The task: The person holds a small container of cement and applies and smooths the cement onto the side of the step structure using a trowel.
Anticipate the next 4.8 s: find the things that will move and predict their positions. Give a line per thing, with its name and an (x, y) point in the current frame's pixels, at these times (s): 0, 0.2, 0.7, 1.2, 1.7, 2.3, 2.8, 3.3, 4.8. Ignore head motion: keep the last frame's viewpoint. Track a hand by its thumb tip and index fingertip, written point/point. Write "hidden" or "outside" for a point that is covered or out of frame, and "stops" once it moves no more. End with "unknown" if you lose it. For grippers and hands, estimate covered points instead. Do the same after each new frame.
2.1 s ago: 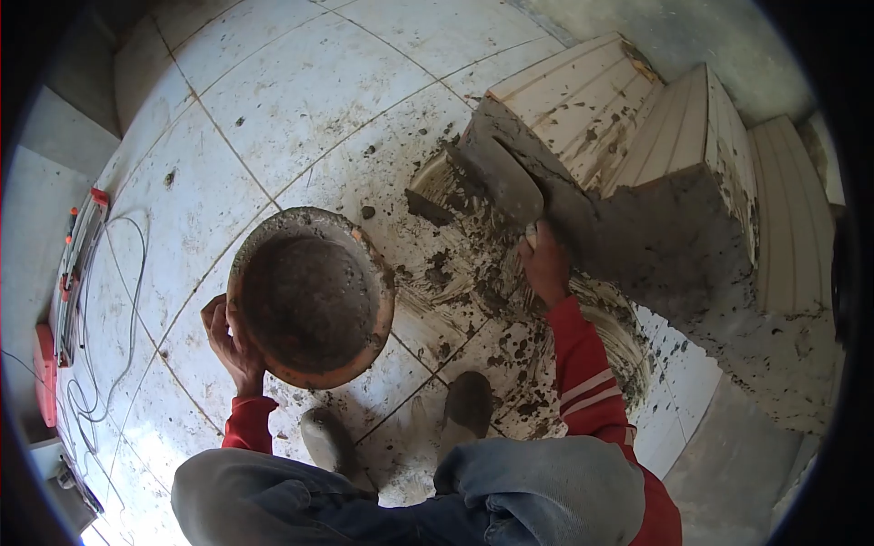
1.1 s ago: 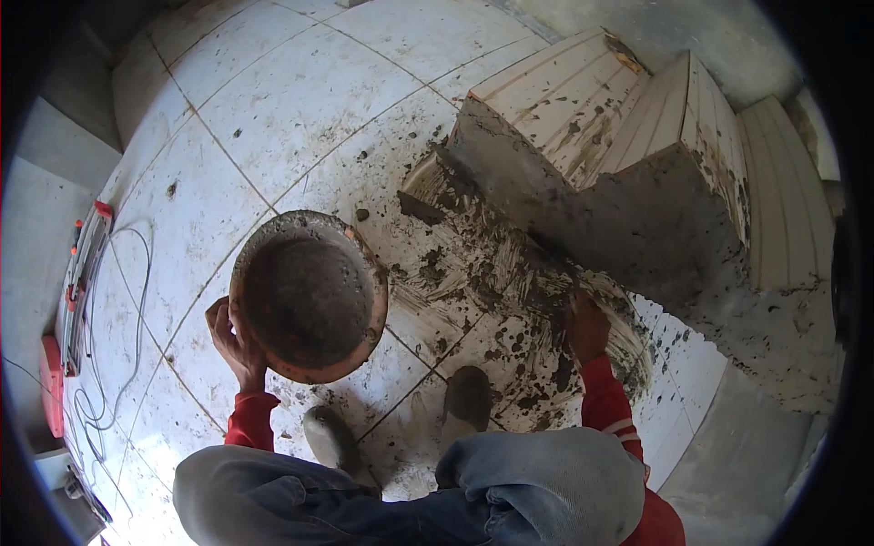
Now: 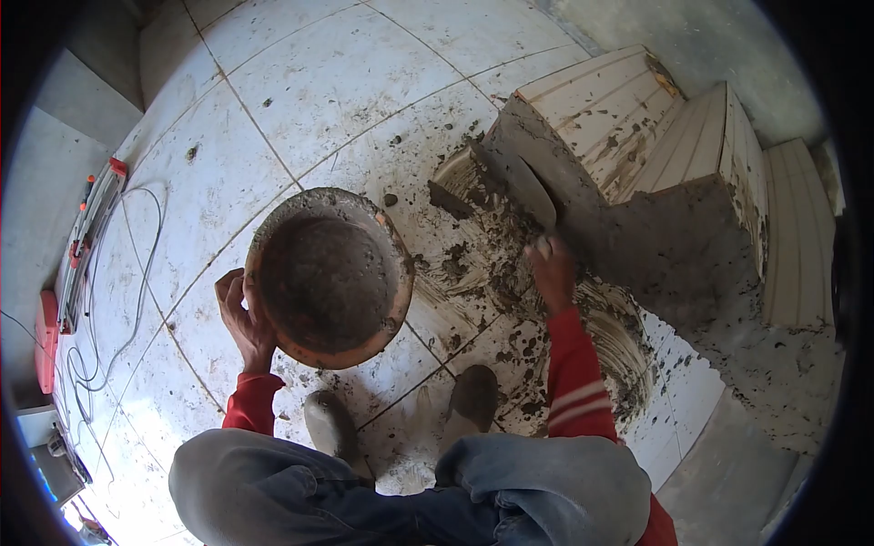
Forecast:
round orange cement bucket: (329, 278) (330, 276) (329, 277) (329, 277) (328, 277) (345, 275) (353, 272) (332, 275) (332, 276)
metal trowel with wooden handle: (533, 201) (535, 229) (533, 203) (525, 168) (556, 186) (440, 269) (431, 287) (502, 186) (556, 158)
left hand: (247, 278)/(251, 276) (248, 273)/(254, 270) (248, 276)/(255, 275) (249, 277)/(254, 274) (246, 279)/(250, 276) (276, 255)/(278, 245) (287, 256)/(289, 250) (251, 275)/(258, 269) (252, 277)/(260, 275)
right hand: (528, 249)/(543, 243) (538, 281)/(552, 268) (534, 256)/(547, 248) (531, 210)/(545, 201) (563, 235)/(569, 229) (508, 280)/(498, 261) (465, 320)/(471, 305) (508, 235)/(515, 228) (549, 208)/(558, 204)

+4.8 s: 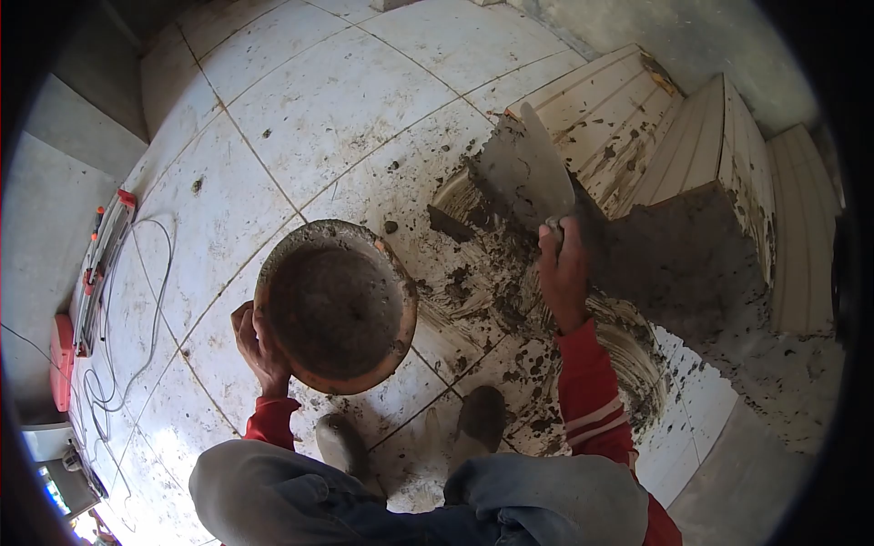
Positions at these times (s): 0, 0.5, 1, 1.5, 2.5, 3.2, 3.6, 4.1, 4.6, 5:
round orange cement bucket: (335, 307) (334, 308) (335, 308) (335, 306) (361, 311) (339, 305) stops
metal trowel with wooden handle: (549, 177) (532, 182) (551, 204) (547, 210) (410, 317) (531, 184) (536, 210) (577, 222) (526, 250) (542, 220)
left hand: (257, 311)/(266, 307) (258, 310)/(263, 306) (257, 313)/(261, 307) (257, 309)/(264, 303) (303, 301)/(298, 295) (263, 311)/(265, 307) stops
right hand: (544, 230)/(554, 224) (542, 224)/(549, 231) (560, 247)/(561, 268) (551, 254)/(557, 268) (454, 351)/(455, 333) (548, 220)/(539, 222) (542, 260)/(535, 263) (586, 267)/(579, 270) (523, 286)/(531, 286) (550, 259)/(551, 266)

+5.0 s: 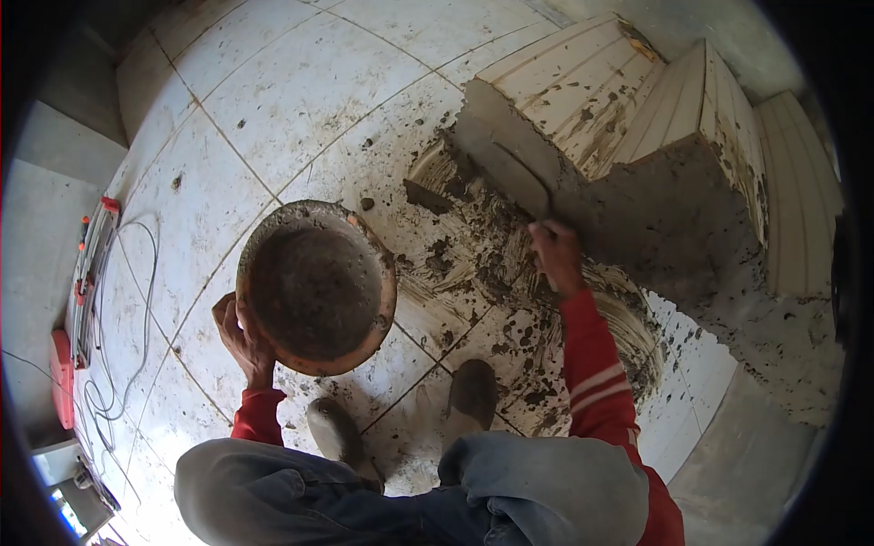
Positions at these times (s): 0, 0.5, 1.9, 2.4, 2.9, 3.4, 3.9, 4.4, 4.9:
metal trowel with wooden handle: (520, 186) (516, 235) (599, 321) (546, 294) (525, 241) (523, 230) (493, 205) (565, 296) (460, 208)
right hand: (531, 225)/(533, 233) (528, 279)/(536, 280) (581, 349)/(591, 343) (526, 333)/(539, 322) (540, 283)/(548, 264) (534, 275)/(543, 259) (504, 249)/(513, 235) (563, 337)/(562, 345) (468, 253)/(469, 265)

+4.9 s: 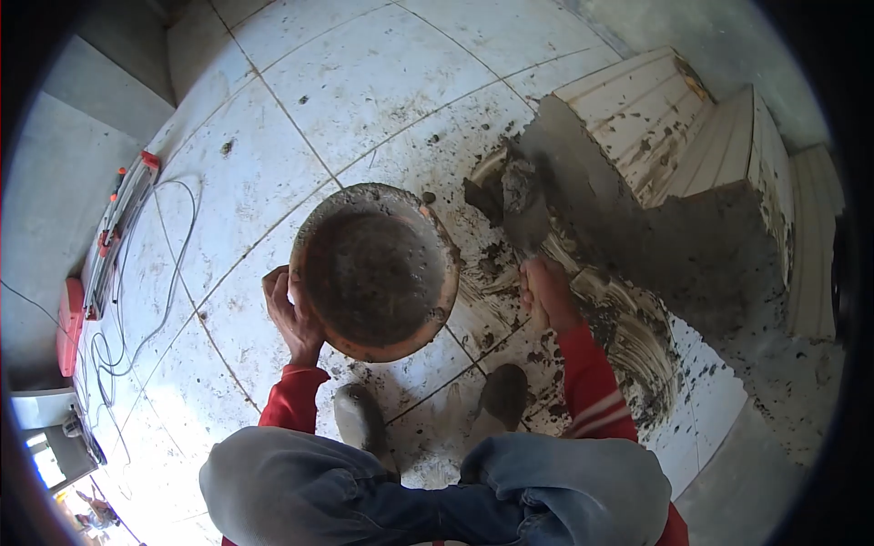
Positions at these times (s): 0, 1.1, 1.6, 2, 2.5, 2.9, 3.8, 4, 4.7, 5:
round orange cement bucket: (374, 272) (375, 270) (371, 273) (369, 275) (344, 277) (342, 281) (332, 275) (323, 271) (325, 272) (333, 271)
metal trowel with wooden handle: (524, 216) (521, 236) (475, 175) (473, 149) (519, 211) (496, 246) (642, 382) (671, 437) (655, 416) (644, 402)
left hand: (294, 274)/(297, 272) (295, 271)/(300, 269) (293, 274)/(297, 274) (292, 284)/(293, 279) (267, 288)/(273, 284) (264, 294)/(268, 291) (270, 293)/(263, 280) (256, 283)/(255, 279) (259, 282)/(262, 279) (259, 287)/(263, 275)
right hand: (526, 260)/(525, 271) (521, 275)/(523, 279) (498, 251)/(501, 259) (516, 188)/(515, 170) (572, 237)/(566, 226) (553, 257)/(545, 244) (615, 413)/(617, 409) (656, 436)/(656, 438) (629, 441)/(646, 433) (619, 433)/(630, 420)

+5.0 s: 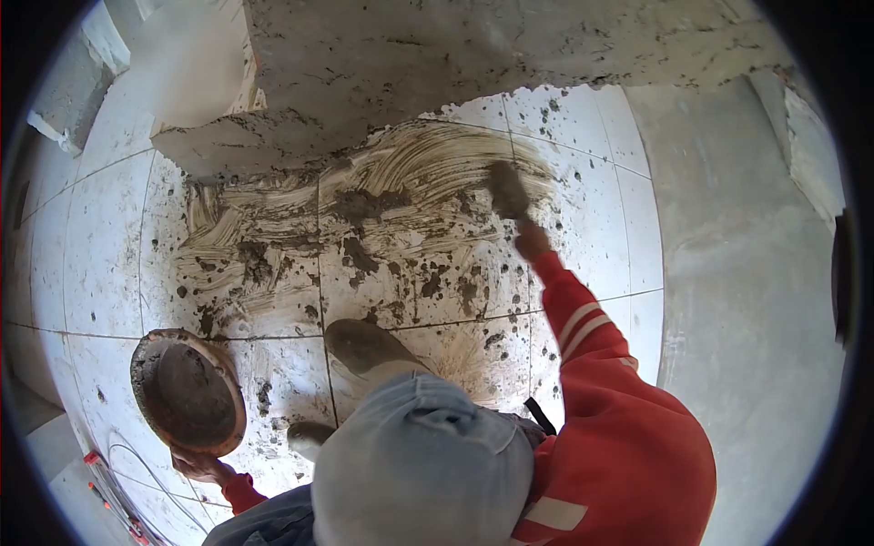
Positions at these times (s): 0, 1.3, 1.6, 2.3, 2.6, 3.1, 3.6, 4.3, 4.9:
metal trowel with wooden handle: (509, 195) (619, 196) (589, 125) (479, 79) (455, 102) (390, 130) (466, 95) (386, 208) (338, 224)
left hand: (173, 450)/(175, 439) (237, 349)/(232, 347) (308, 368)/(299, 366) (361, 435)/(343, 430) (357, 439)/(339, 437) (358, 448)/(340, 443) (374, 455)/(353, 448) (347, 453)/(321, 448) (167, 429)/(159, 433)
right hand: (519, 239)/(517, 218) (617, 207)/(617, 210) (589, 140)/(588, 140) (489, 95)/(483, 90) (480, 123)/(468, 114) (413, 145)/(400, 135) (486, 107)/(484, 105) (432, 232)/(419, 211) (398, 259)/(391, 231)

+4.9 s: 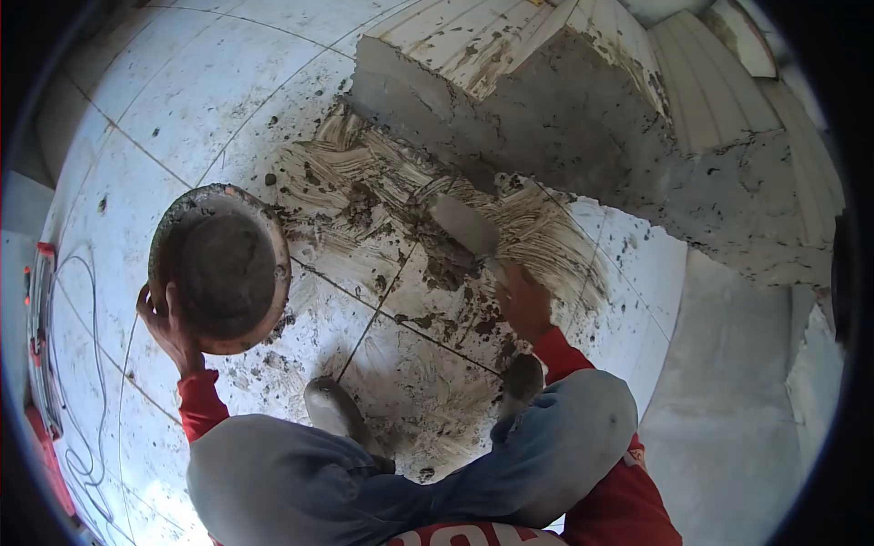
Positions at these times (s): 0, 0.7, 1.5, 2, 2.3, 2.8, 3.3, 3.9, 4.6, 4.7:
metal trowel with wooden handle: (468, 229) (501, 198) (478, 217) (498, 281) (470, 248) (510, 226) (516, 179) (497, 188) (523, 194) (497, 182)
right hand: (498, 287)/(506, 263) (521, 228)/(518, 222) (504, 248)/(504, 227) (529, 307)/(529, 292) (495, 278)/(499, 261) (526, 269)/(535, 256) (534, 214)/(538, 206) (513, 227)/(519, 213) (536, 237)/(542, 230) (509, 224)/(516, 212)

